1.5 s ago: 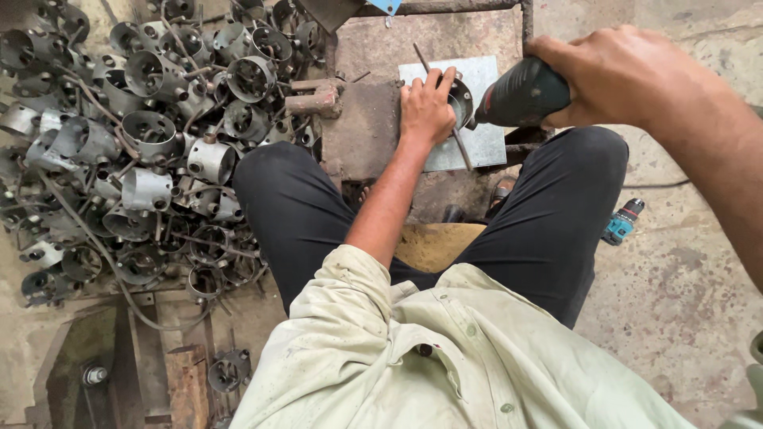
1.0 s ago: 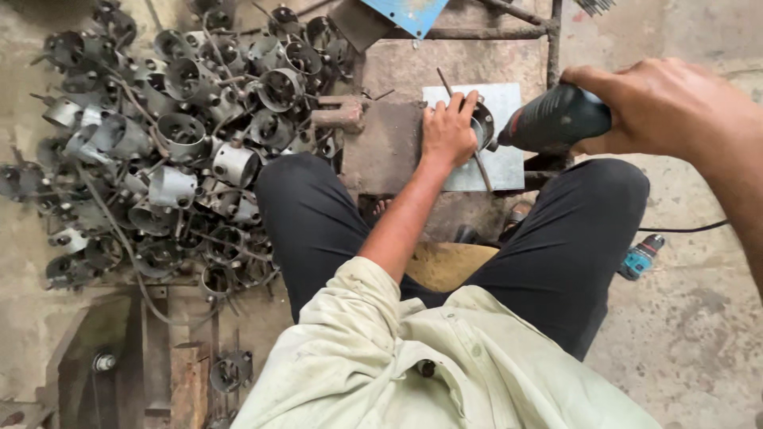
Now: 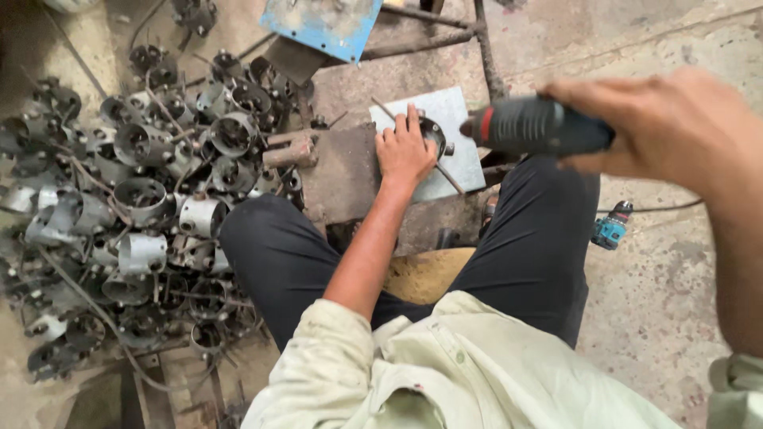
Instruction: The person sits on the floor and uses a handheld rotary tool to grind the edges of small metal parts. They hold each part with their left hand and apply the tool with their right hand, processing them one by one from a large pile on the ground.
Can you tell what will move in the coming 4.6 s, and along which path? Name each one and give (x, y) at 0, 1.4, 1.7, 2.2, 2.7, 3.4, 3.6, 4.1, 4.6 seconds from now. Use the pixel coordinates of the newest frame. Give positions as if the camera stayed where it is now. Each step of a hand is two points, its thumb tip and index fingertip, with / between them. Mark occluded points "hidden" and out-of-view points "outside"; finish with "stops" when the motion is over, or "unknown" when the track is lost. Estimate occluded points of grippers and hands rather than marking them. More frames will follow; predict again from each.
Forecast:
dark corded power drill: (536, 126) (545, 145) (539, 144) (500, 91) (515, 73) (503, 63) (493, 95) (570, 98) (526, 126)
metal ring with cross rod: (422, 142) (431, 134) (427, 137) (421, 134) (421, 134) (421, 134) (421, 134) (455, 133) (437, 148)
left hand: (424, 142)/(410, 106) (436, 149)/(470, 121) (432, 149)/(467, 123) (492, 112)/(482, 55) (515, 51)/(508, 42) (493, 43)/(493, 37) (476, 79)/(474, 63) (441, 136)/(440, 107) (420, 138)/(426, 107)
right hand: (573, 159)/(548, 89) (557, 180)/(568, 119) (556, 178)/(570, 116) (513, 125)/(509, 47) (530, 108)/(561, 67) (511, 100)/(543, 59) (506, 101)/(502, 62) (616, 129)/(612, 75) (563, 154)/(575, 113)

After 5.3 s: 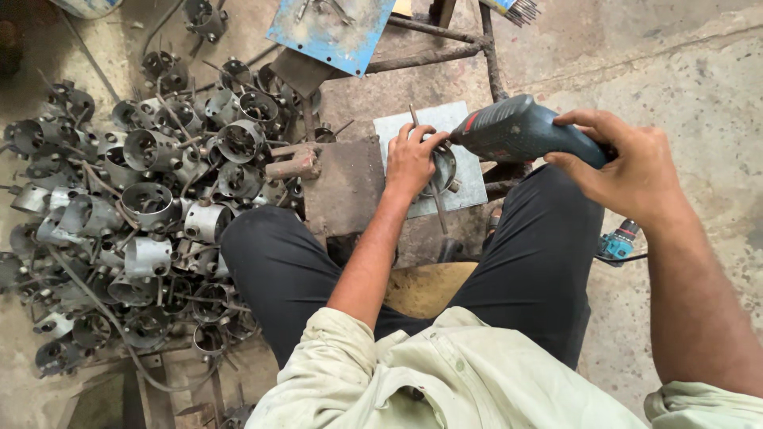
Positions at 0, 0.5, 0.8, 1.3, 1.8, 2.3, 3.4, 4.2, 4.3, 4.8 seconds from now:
dark corded power drill: (515, 131) (500, 89) (484, 85) (474, 90) (476, 103) stops
left hand: (426, 152)/(444, 133) (430, 146)/(426, 121) (435, 146)/(429, 139) (458, 172)/(422, 135) (458, 175)/(425, 144) (460, 174)/(427, 145) (459, 174)/(426, 146) (459, 173)/(426, 143) (458, 172)/(425, 143) (457, 176)/(425, 149)
right hand: (551, 159)/(560, 117) (518, 114)/(527, 51) (508, 111)/(507, 50) (497, 124)/(499, 73) (500, 132)/(493, 88) (500, 126)/(501, 81) (497, 135)/(501, 84) (496, 131)/(499, 76) (493, 132)/(496, 72) (484, 137)/(500, 83)

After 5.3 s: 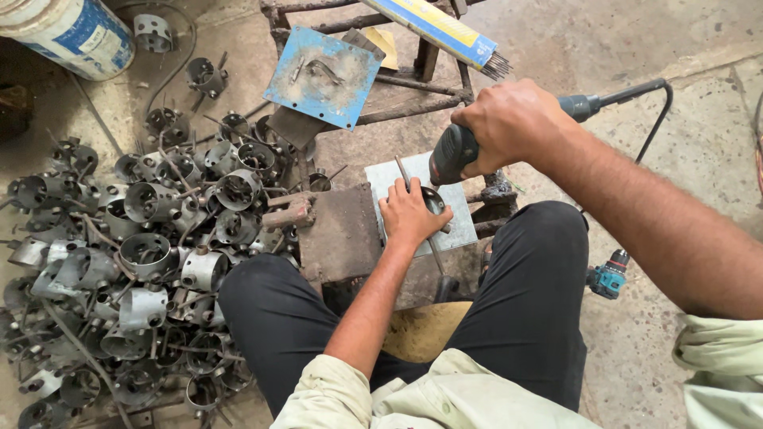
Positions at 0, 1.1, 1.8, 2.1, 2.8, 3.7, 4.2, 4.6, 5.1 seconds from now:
right hand: (469, 176)/(473, 131) (475, 171)/(476, 125) (474, 171)/(474, 127) (476, 169)/(473, 128) (479, 170)/(475, 135) (477, 171)/(471, 134) (478, 169)/(477, 136) (477, 177)/(472, 128) (504, 157)/(463, 112)

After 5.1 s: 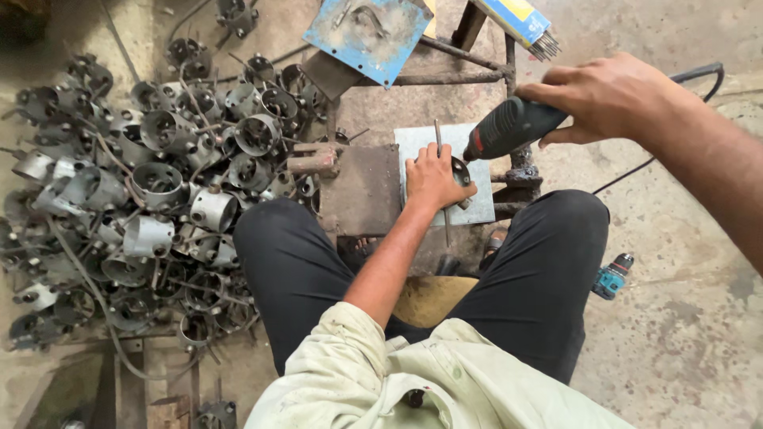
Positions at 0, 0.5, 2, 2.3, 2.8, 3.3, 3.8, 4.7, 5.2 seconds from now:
dark corded power drill: (513, 125) (509, 119) (503, 122) (505, 122) (559, 137) (542, 168) (554, 170) (537, 154) (541, 150)
left hand: (472, 189)/(445, 154) (470, 183)/(442, 150) (470, 185)/(443, 149) (470, 185)/(443, 149) (464, 166)/(424, 148) (469, 196)/(475, 167) (473, 201)/(484, 172) (478, 205)/(475, 158) (478, 202)/(472, 157)
right hand: (553, 142)/(518, 89) (555, 131)/(524, 77) (527, 148)/(517, 104) (531, 148)/(516, 101) (594, 172)/(593, 107) (572, 200)/(567, 143) (582, 203)/(577, 142) (548, 181)/(558, 132) (552, 180)/(567, 138)

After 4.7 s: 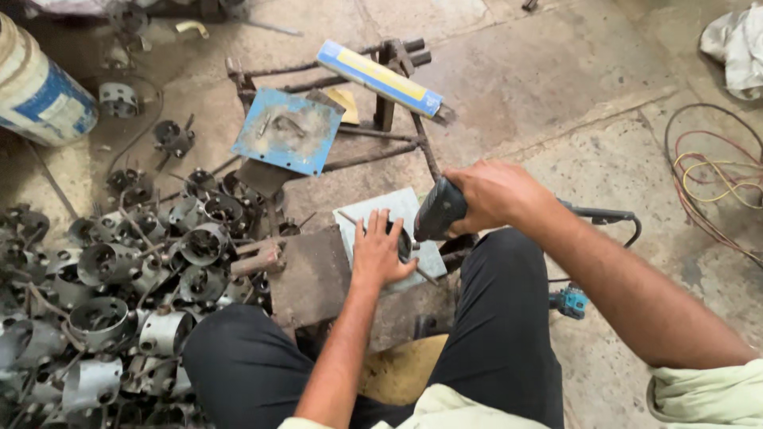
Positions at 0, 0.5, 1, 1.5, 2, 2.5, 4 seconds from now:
left hand: (415, 260)/(400, 218) (415, 257)/(398, 217) (404, 268)/(400, 217) stops

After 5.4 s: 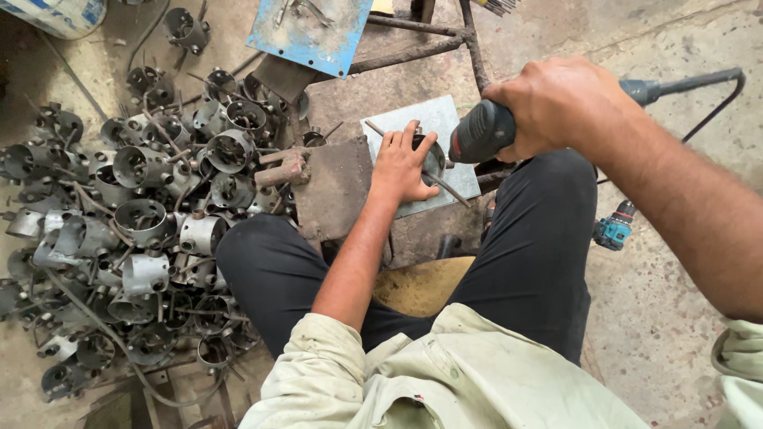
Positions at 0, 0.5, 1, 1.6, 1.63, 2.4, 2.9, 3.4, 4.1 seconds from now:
dark corded power drill: (483, 131) (485, 130) (483, 132) (479, 129) (480, 129) (487, 130) (482, 120) (476, 120) (472, 117)
right hand: (507, 158)/(504, 110) (509, 157)/(503, 109) (508, 154)/(504, 108) (504, 158)/(497, 106) (507, 161)/(497, 107) (533, 154)/(485, 89) (537, 126)/(489, 73) (502, 147)/(496, 95) (500, 138)/(489, 90)

